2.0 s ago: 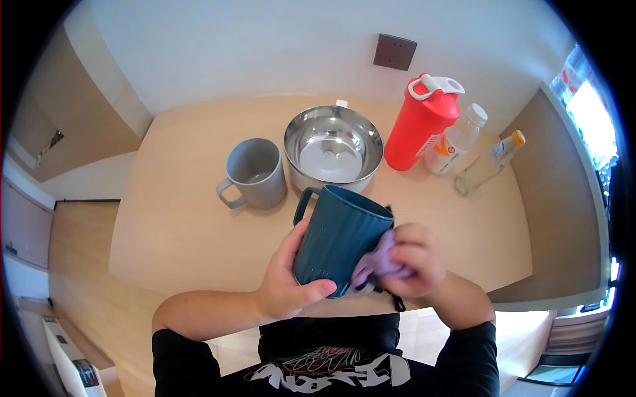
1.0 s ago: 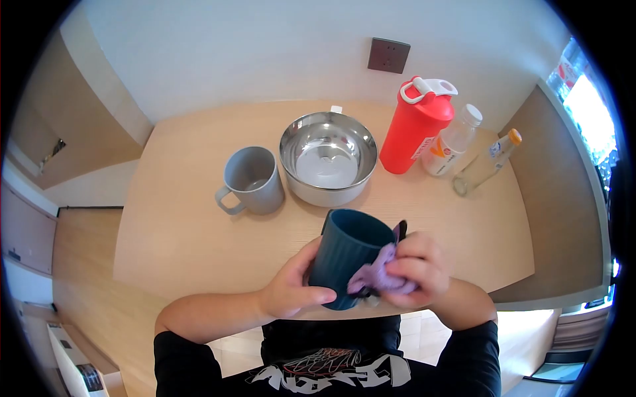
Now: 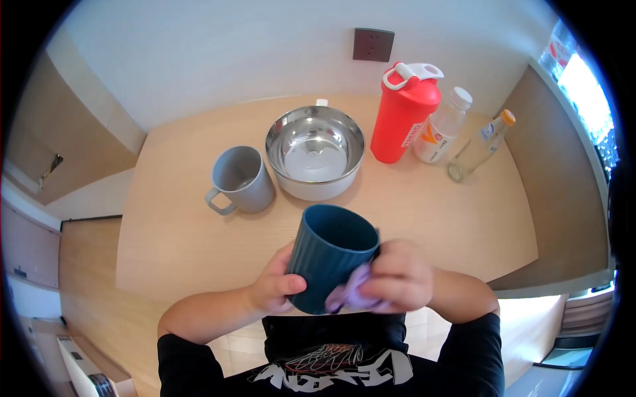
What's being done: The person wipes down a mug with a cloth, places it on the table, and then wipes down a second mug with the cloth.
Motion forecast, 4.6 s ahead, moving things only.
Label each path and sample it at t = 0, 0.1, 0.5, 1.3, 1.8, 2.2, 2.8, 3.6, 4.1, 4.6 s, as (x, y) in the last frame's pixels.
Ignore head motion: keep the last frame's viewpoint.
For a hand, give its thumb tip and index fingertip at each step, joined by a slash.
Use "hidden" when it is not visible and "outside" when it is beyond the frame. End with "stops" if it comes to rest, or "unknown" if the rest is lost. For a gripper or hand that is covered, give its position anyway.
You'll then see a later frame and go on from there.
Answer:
dark teal ribbed mug: (331, 258) (330, 260) (323, 253) (315, 259) (317, 251) (315, 260) (295, 259) (316, 260) (310, 248) (312, 229)
purple cloth with black trim: (353, 291) (377, 262) (337, 297) (354, 260) (379, 245) (370, 249) (369, 266) (383, 250) (415, 242) (377, 238)
left hand: (299, 283)/(342, 244) (305, 278)/(343, 243) (297, 262)/(330, 227) (295, 267)/(332, 232) (303, 267)/(321, 217) (300, 288)/(322, 226) (256, 267)/(324, 230) (280, 258)/(329, 229) (286, 278)/(314, 219) (307, 273)/(286, 196)
right hand: (361, 298)/(364, 284) (368, 273)/(379, 260) (348, 305)/(344, 292) (355, 276)/(359, 263) (380, 244)/(395, 235) (360, 254)/(364, 232) (362, 289)/(381, 261) (382, 253)/(393, 234) (408, 263)/(433, 245) (364, 263)/(371, 235)

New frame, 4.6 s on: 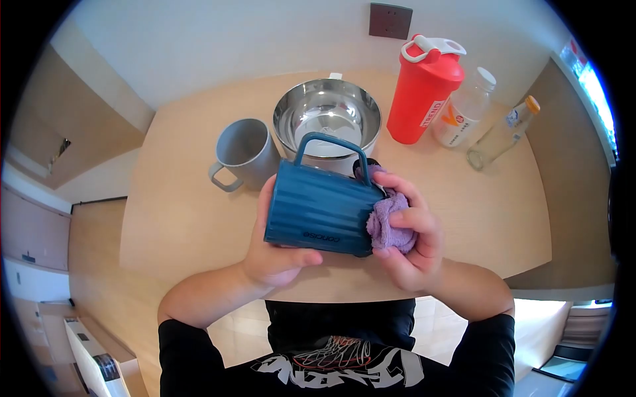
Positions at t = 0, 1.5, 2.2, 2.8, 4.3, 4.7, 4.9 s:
dark teal ribbed mug: (320, 208) (309, 235) (322, 250) (325, 236) (302, 227) (300, 233) (296, 228)
purple cloth with black trim: (392, 222) (372, 242) (390, 238) (387, 240) (362, 244) (363, 251) (377, 254)
left hand: (311, 258)/(292, 171) (297, 221)/(308, 184) (314, 240)/(323, 196) (338, 262)/(311, 190) (279, 209)/(285, 177) (274, 220)/(281, 179) (270, 216)/(273, 176)
right hand: (375, 250)/(385, 218) (359, 259)/(352, 243) (390, 242)/(373, 229) (374, 244)/(382, 224) (347, 260)/(376, 255) (351, 265)/(383, 253) (366, 265)/(394, 251)

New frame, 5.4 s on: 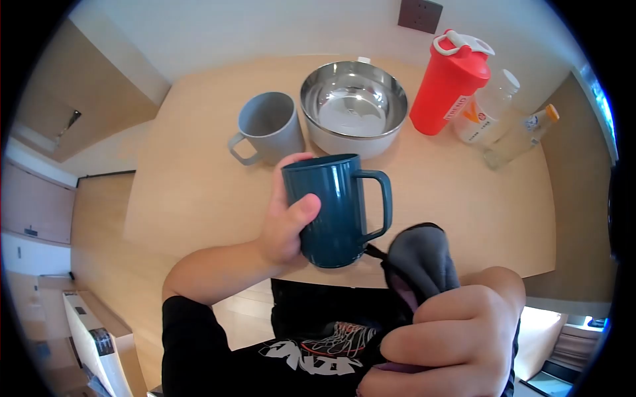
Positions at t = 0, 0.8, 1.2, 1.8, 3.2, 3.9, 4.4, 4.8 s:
dark teal ribbed mug: (327, 210) (335, 197) (333, 226) (319, 212) (325, 223) (342, 227) (346, 229) (339, 200)
purple cloth with black trim: (419, 268) (449, 223) (403, 225) (367, 174) (336, 241) (363, 243) (370, 245) (359, 236)
left hand: (317, 196)/(314, 154) (324, 188)/(323, 144) (314, 234)/(348, 180) (289, 198)/(337, 170) (306, 206)/(343, 173) (336, 219)/(350, 184) (324, 213)/(358, 191) (280, 200)/(344, 166)
right hand: (396, 370)/(385, 378) (380, 310)/(387, 311) (390, 233)/(384, 206) (360, 185)/(355, 151) (346, 255)/(334, 246) (371, 253)/(365, 242) (376, 254)/(371, 243) (367, 244)/(359, 234)

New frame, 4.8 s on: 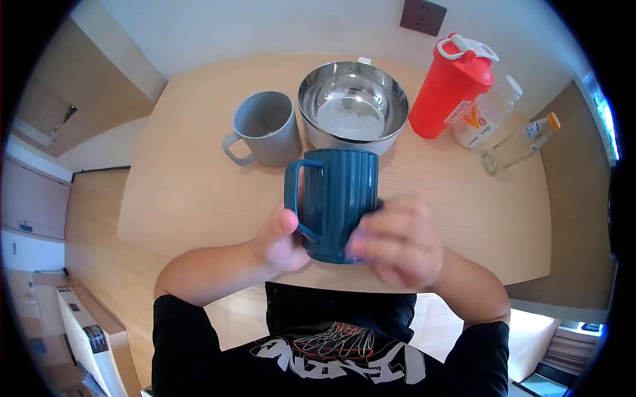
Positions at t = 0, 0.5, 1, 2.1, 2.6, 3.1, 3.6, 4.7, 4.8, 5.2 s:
dark teal ribbed mug: (338, 205) (347, 210) (351, 212) (354, 201) (356, 199) (360, 199) (359, 213) (356, 229) (348, 214) (357, 224)
purple cloth with black trim: (357, 243) (374, 216) (392, 207) (386, 210) (412, 210) (419, 192) (428, 200) (409, 228) (349, 278) (417, 217)
left hand: (279, 206)/(343, 170) (344, 258)/(351, 183) (334, 233)/(350, 177) (332, 214)/(349, 181) (318, 207)/(340, 181) (323, 191)/(341, 163) (334, 226)/(360, 194) (317, 221)/(364, 212) (304, 206)/(355, 198) (314, 209)/(357, 195)
right hand: (364, 250)/(358, 241) (380, 226)/(376, 211) (390, 218)/(392, 199) (379, 225)/(383, 213) (392, 217)/(405, 213) (397, 204)/(411, 188) (397, 216)/(417, 203) (381, 247)/(400, 237) (357, 282)/(357, 288) (387, 236)/(401, 226)

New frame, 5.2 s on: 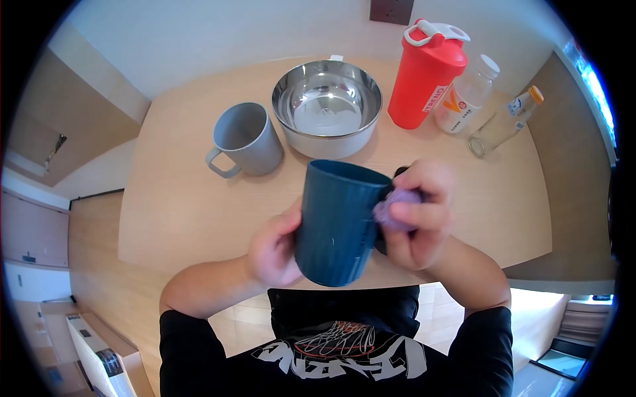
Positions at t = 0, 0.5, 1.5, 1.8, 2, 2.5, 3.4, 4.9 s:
dark teal ribbed mug: (339, 222) (329, 213) (300, 230) (285, 212) (288, 208) (308, 209) (349, 179) (347, 218)
purple cloth with black trim: (396, 209) (375, 212) (412, 197) (487, 135) (423, 197) (411, 251) (429, 192) (390, 218)
left hand: (292, 213)/(338, 193) (303, 222)/(328, 179) (316, 289)/(283, 181) (303, 271)/(285, 186) (302, 268)/(264, 163) (284, 248)/(307, 173) (300, 164)/(310, 133) (360, 258)/(330, 150)
right hand: (369, 231)/(378, 220) (355, 229)/(359, 212) (428, 159)/(431, 133) (549, 121)/(557, 89) (454, 191)/(451, 170) (345, 297)/(343, 226) (381, 233)/(381, 157) (384, 266)/(346, 205)

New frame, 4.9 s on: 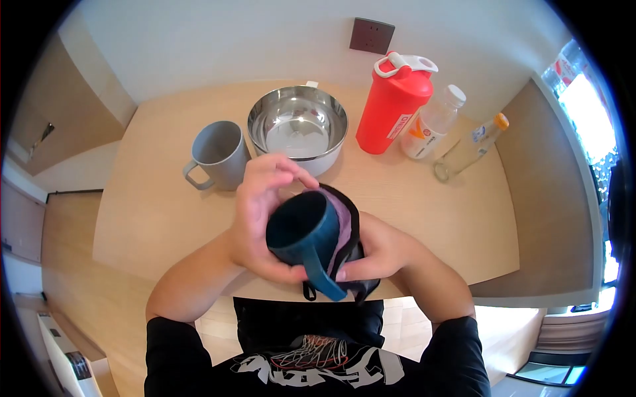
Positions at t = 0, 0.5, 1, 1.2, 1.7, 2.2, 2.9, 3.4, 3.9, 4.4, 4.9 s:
dark teal ribbed mug: (303, 230) (326, 210) (326, 248) (313, 255) (321, 229) (314, 256) (327, 227) (322, 232) (330, 230) (265, 219) (328, 234)
purple cloth with black trim: (345, 233) (385, 205) (400, 246) (358, 281) (359, 207) (354, 299) (355, 286) (376, 281) (357, 289) (433, 220) hidden
left hand: (314, 267)/(288, 170) (300, 244)/(298, 158) (314, 216)/(342, 200) (320, 213)/(329, 210) (310, 231)/(310, 183) (292, 290)/(315, 225) (300, 276)/(299, 168) (261, 312)/(291, 199) (304, 239)/(304, 181) (244, 276)/(205, 210) (259, 278)/(261, 189)
right hand: (337, 276)/(305, 220) (331, 235)/(350, 159) (359, 240)/(357, 220) (343, 284)/(325, 258) (328, 278)/(299, 247) (342, 315)/(292, 266) (335, 283)/(311, 234) (339, 293)/(315, 241) (354, 289)/(321, 260) (433, 228)/(420, 194) (380, 294)/(368, 309)

